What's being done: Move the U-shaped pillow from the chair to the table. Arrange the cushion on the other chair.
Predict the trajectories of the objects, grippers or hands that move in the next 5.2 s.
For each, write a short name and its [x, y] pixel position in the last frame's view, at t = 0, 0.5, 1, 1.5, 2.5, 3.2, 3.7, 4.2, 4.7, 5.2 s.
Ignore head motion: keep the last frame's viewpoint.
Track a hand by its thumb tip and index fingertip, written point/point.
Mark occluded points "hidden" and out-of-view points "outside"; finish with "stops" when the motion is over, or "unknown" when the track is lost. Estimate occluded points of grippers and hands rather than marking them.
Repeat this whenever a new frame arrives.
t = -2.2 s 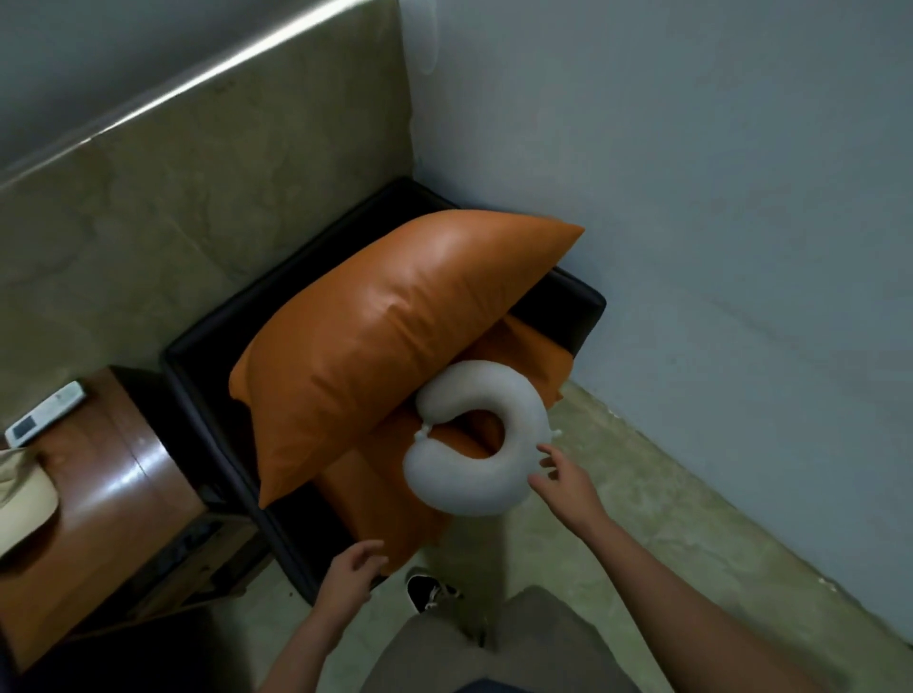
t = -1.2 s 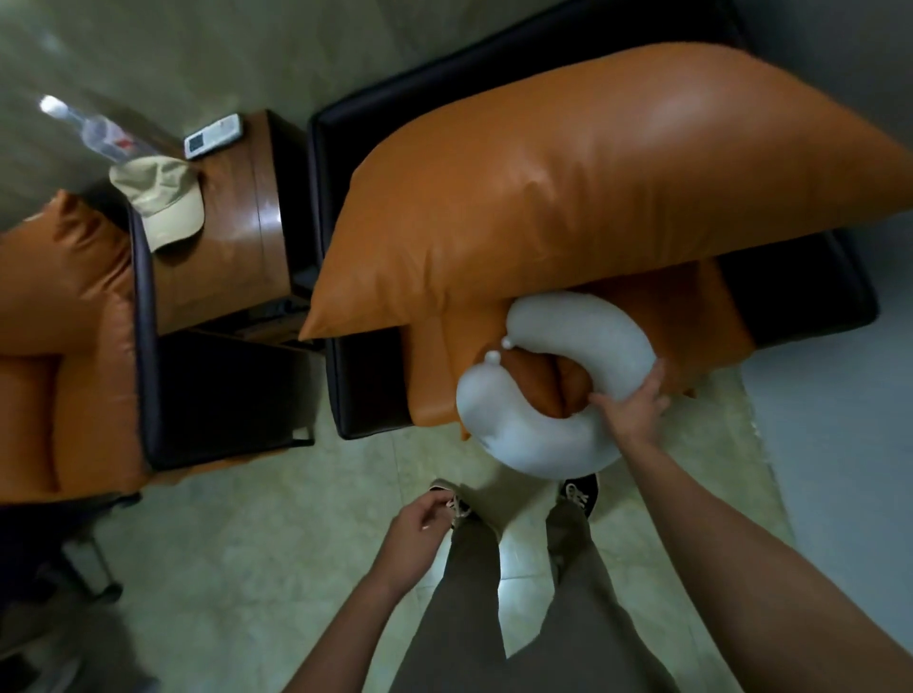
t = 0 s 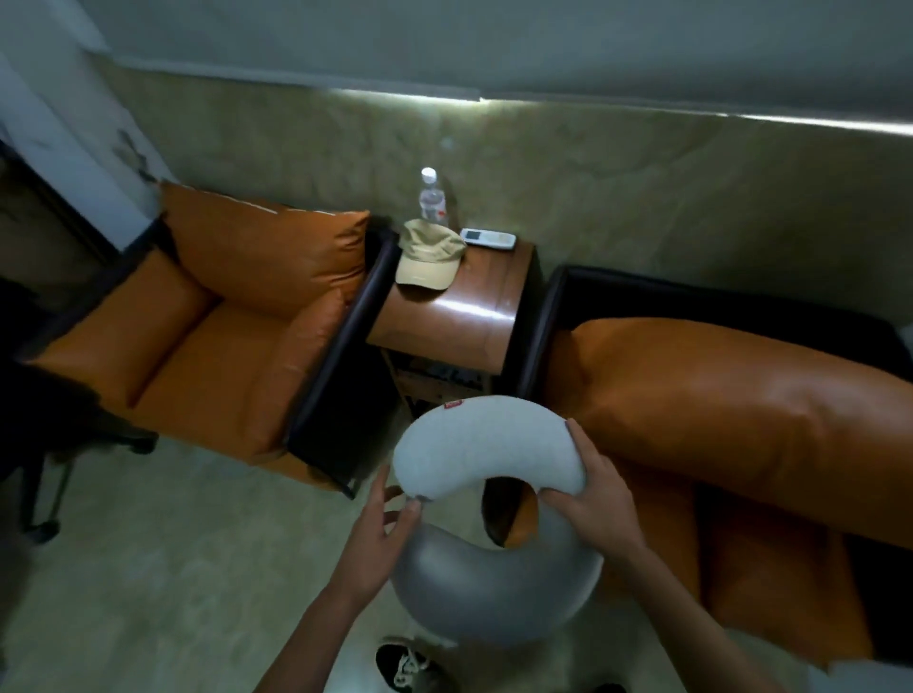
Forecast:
grey U-shaped neck pillow: [499, 517] [436, 426] [449, 334] [455, 313] [468, 315] [470, 316] [470, 311] stops
left hand: [418, 501]/[392, 461] [367, 379]/[355, 343] [400, 299]/[397, 256] [410, 291]/[402, 267] [441, 304]/[430, 269] [447, 286]/[446, 259] [434, 307]/[440, 285] [413, 337]/[434, 332] [461, 430]/[480, 425] [521, 560]/[537, 550]
right hand: [543, 496]/[573, 420] [455, 388]/[465, 319] [455, 291]/[455, 242] [493, 312]/[524, 297] [488, 305]/[512, 290] [493, 297]/[514, 278] [487, 316]/[506, 303] [476, 394]/[494, 400] [492, 591]/[505, 595] outside

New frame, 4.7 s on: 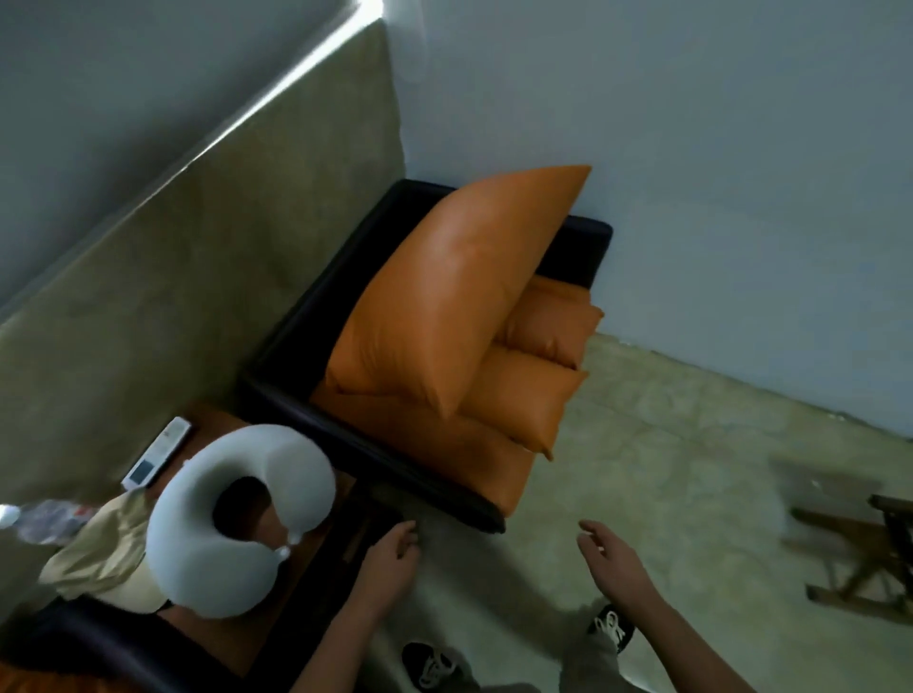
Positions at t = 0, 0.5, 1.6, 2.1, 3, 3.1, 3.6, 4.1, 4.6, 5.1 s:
large orange leather cushion: [449, 286] [449, 286] [449, 286] [459, 273] [433, 274] [426, 275] [395, 286] [384, 286] [381, 291] [380, 295]
left hand: [417, 546]/[413, 520] [552, 502]/[540, 485] [496, 338]/[473, 344] [468, 349]/[407, 339] [381, 327]/[328, 339] [368, 326]/[322, 334] [308, 317]/[281, 321] [310, 317]/[277, 337] [282, 335]/[258, 336] [276, 342]/[250, 343]
right hand: [580, 536]/[578, 525] [692, 444]/[681, 434] [570, 229]/[549, 211] [536, 190]/[510, 165] [485, 166]/[471, 149] [475, 164]/[463, 148] [421, 163]/[415, 161] [414, 173]/[410, 161] [413, 170]/[407, 153] [405, 171]/[399, 156]

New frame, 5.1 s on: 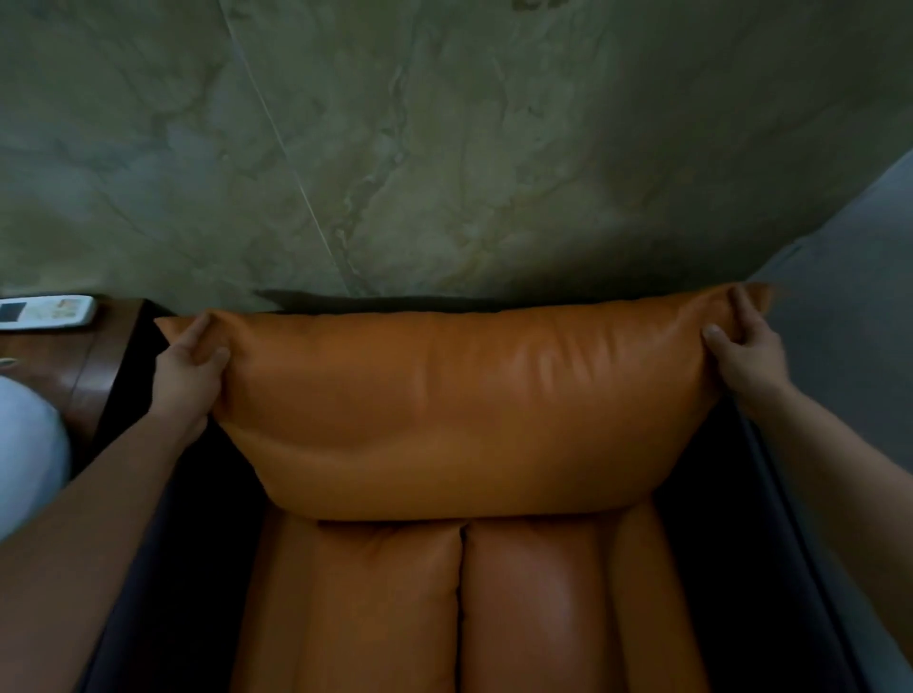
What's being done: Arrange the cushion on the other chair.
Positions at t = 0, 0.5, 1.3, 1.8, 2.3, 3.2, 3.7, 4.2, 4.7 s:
large orange leather cushion: [464, 412] [460, 410] [466, 415] [464, 414] [484, 408] [449, 405] [453, 412] [465, 403] [465, 403]
small orange leather cushion: [382, 607] [382, 607] [382, 607] [382, 607] [382, 607] [382, 607] [382, 607] outside outside
left hand: [226, 349]/[208, 316] [426, 368]/[425, 340] [311, 346]/[278, 325] [340, 350]/[315, 321] [301, 352]/[274, 310] [555, 373]/[533, 328] [541, 411]/[526, 360] [308, 692]/[284, 675] outside/[297, 681]
right hand: [706, 325]/[735, 291] [458, 366]/[457, 335] [634, 334]/[653, 307] [542, 338]/[557, 307] [342, 382]/[348, 342] [646, 333]/[664, 306] [633, 357]/[664, 320] [391, 673]/[425, 597] [371, 692]/[438, 627]

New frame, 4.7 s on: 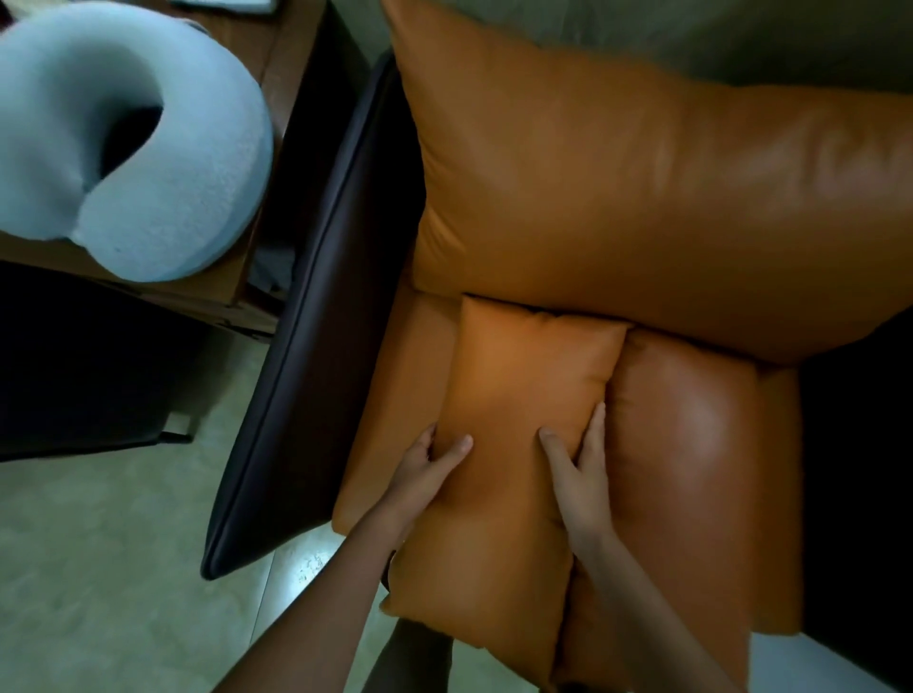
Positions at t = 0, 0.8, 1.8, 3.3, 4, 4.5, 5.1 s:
small orange leather cushion: [506, 479] [401, 432] [397, 406] [399, 408] [408, 401] [426, 377] [416, 391]
left hand: [472, 436]/[448, 416] [405, 457]/[337, 398] [407, 429]/[349, 369] [403, 485]/[337, 442] [361, 514]/[255, 558] [363, 492]/[256, 541] [378, 503]/[287, 516]
right hand: [545, 425]/[605, 397] [441, 399]/[477, 376] [454, 374]/[472, 347] [378, 412]/[345, 371] [387, 324]/[378, 266] [393, 303]/[388, 249] [385, 304]/[375, 261]

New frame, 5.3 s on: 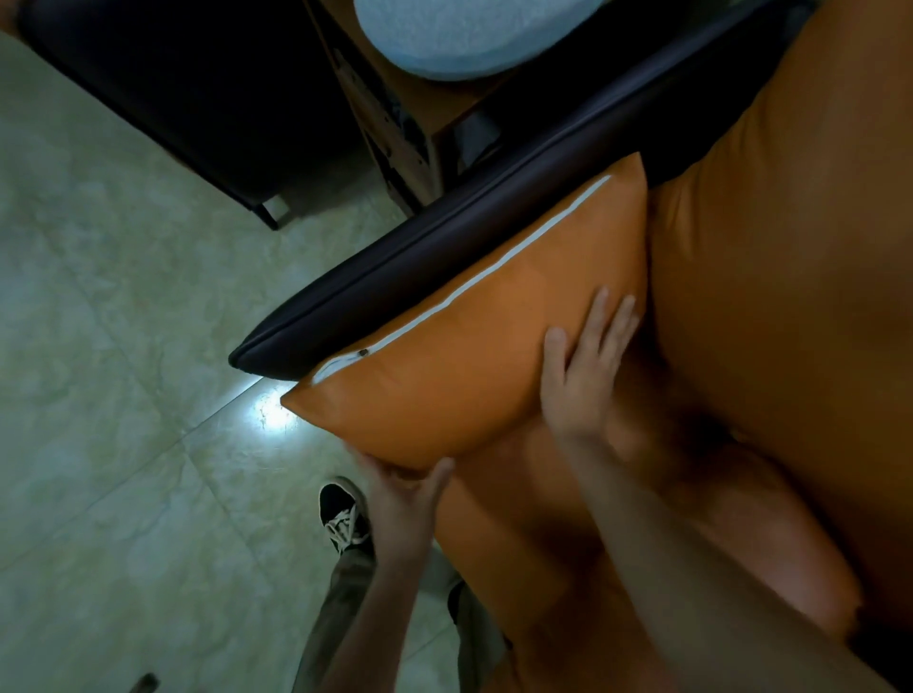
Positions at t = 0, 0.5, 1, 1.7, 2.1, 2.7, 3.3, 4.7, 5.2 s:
small orange leather cushion: [478, 336] [469, 317] stops
small orange leather cushion: [728, 572] [728, 572] [728, 572] [644, 631] [639, 625] [620, 682] outside outside outside
left hand: [450, 456]/[343, 423] [499, 535]/[471, 484] [747, 568]/[752, 508] [798, 658]/[851, 621] [837, 691]/[863, 631] outside/[851, 623] outside outside outside
right hand: [558, 334]/[602, 301] [609, 387]/[638, 347] [832, 640]/[885, 634] outside outside outside outside outside outside

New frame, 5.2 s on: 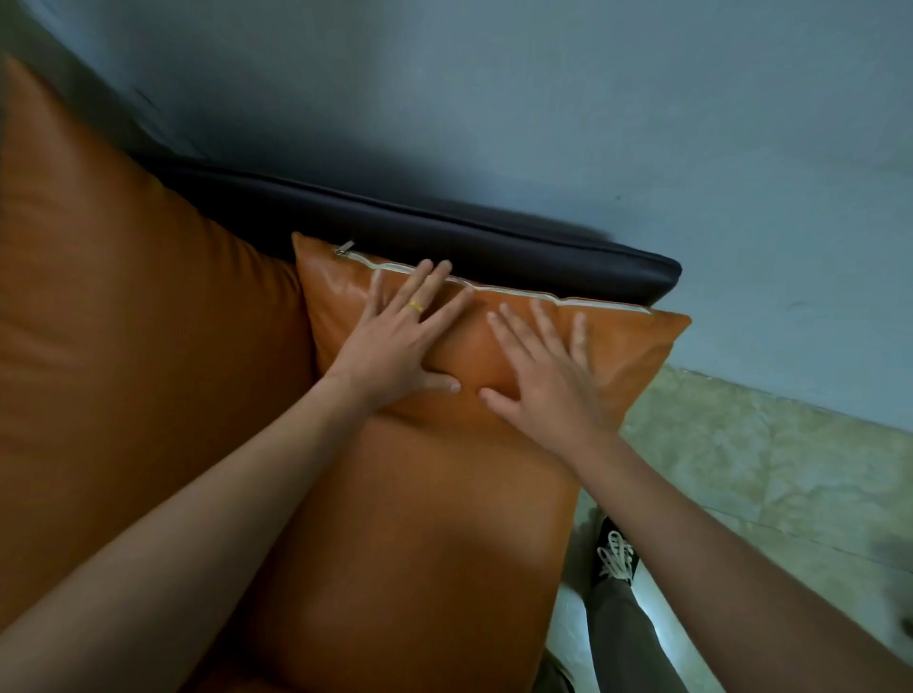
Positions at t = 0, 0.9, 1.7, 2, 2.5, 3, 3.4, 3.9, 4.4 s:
left hand: [462, 383]/[466, 287] [387, 326]/[345, 249] [458, 372]/[380, 312] [457, 384]/[381, 318] [445, 511]/[401, 459] [513, 660]/[453, 630] [541, 629]/[488, 615] [528, 597]/[483, 593] [528, 613]/[479, 613]
right hand: [483, 386]/[499, 307] [587, 361]/[632, 307] [582, 375]/[657, 341] [556, 371]/[628, 339] [541, 501]/[536, 435] [556, 567]/[515, 521] [554, 569]/[518, 534] [527, 568]/[501, 532] [533, 561]/[508, 532]

